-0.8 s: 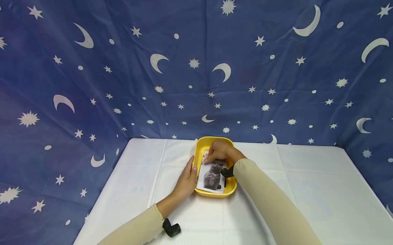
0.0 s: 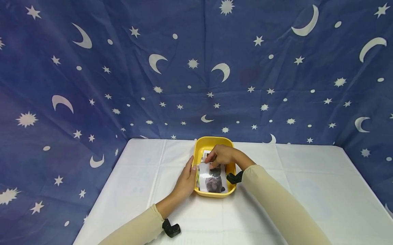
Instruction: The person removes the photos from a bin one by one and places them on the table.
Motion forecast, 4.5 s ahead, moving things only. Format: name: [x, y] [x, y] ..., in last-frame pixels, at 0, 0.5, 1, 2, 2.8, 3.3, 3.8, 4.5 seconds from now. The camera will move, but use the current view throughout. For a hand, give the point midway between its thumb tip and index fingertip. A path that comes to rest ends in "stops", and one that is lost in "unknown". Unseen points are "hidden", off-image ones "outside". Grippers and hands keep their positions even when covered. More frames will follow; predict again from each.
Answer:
photo of a gray cat: [212, 178] [213, 177] [213, 175] [251, 156] [253, 161] [251, 162] stops
right hand: [207, 166] [211, 163] [211, 162] [252, 143] [254, 148] [254, 151] stops

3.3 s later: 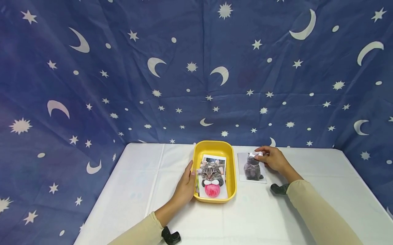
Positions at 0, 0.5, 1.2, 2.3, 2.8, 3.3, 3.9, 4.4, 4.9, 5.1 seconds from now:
photo of a tabby cat with pink yarn: [212, 180] [212, 180] [212, 180] [212, 180] [212, 180] [212, 181] [212, 182] [211, 182] [211, 177] [214, 170]
right hand: [253, 154] [253, 155] [254, 156] [210, 154] [202, 166] [205, 169] [205, 171] [207, 171] [212, 163] [218, 157]

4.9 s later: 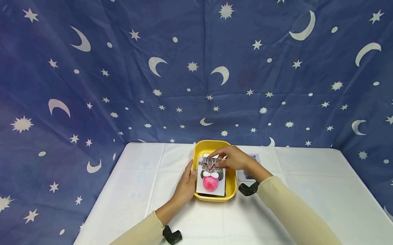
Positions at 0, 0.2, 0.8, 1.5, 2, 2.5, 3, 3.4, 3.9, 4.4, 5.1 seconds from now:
photo of a tabby cat with pink yarn: [211, 176] [214, 169] [241, 166] [273, 162] [277, 166] stops
right hand: [212, 163] [218, 156] [245, 152] [273, 149] [276, 153] [275, 154] [278, 153] [259, 148] [227, 150] [207, 158] [204, 170]

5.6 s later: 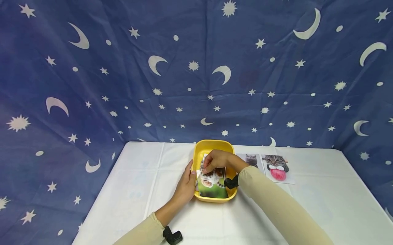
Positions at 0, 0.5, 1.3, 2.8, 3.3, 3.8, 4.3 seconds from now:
photo of a tiger cub: [212, 182] [214, 182] [226, 169] [256, 201] stops
right hand: [204, 171] [206, 170] [225, 155] [254, 186] [261, 181] [250, 167] [214, 146]

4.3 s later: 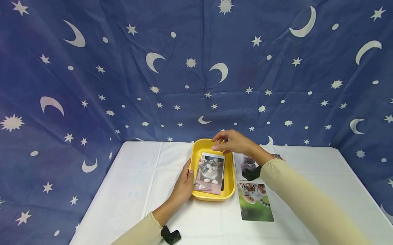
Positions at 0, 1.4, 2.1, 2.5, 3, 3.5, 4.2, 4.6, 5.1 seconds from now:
photo of a gray and white kitten: [209, 176] [209, 177] [208, 176] [219, 165] [263, 173] [286, 192] [284, 197] [280, 199] [280, 199]
right hand: [212, 146] [200, 165] [208, 164] [222, 153] [263, 160] [287, 179] [286, 185] [293, 182] [277, 166]

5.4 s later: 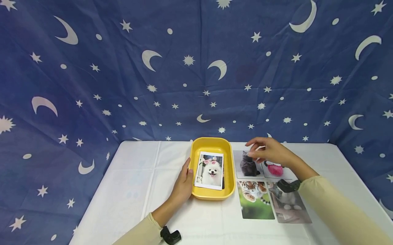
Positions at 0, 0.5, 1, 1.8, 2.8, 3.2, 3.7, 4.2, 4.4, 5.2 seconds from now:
photo of a fluffy white dog: [209, 170] [209, 170] [208, 171] [211, 178] [232, 159] [283, 169] [321, 192] [323, 203] stops
right hand: [246, 151] [203, 146] [198, 154] [201, 163] [229, 141] [277, 149] [312, 169] [313, 182] [312, 183] [306, 165]

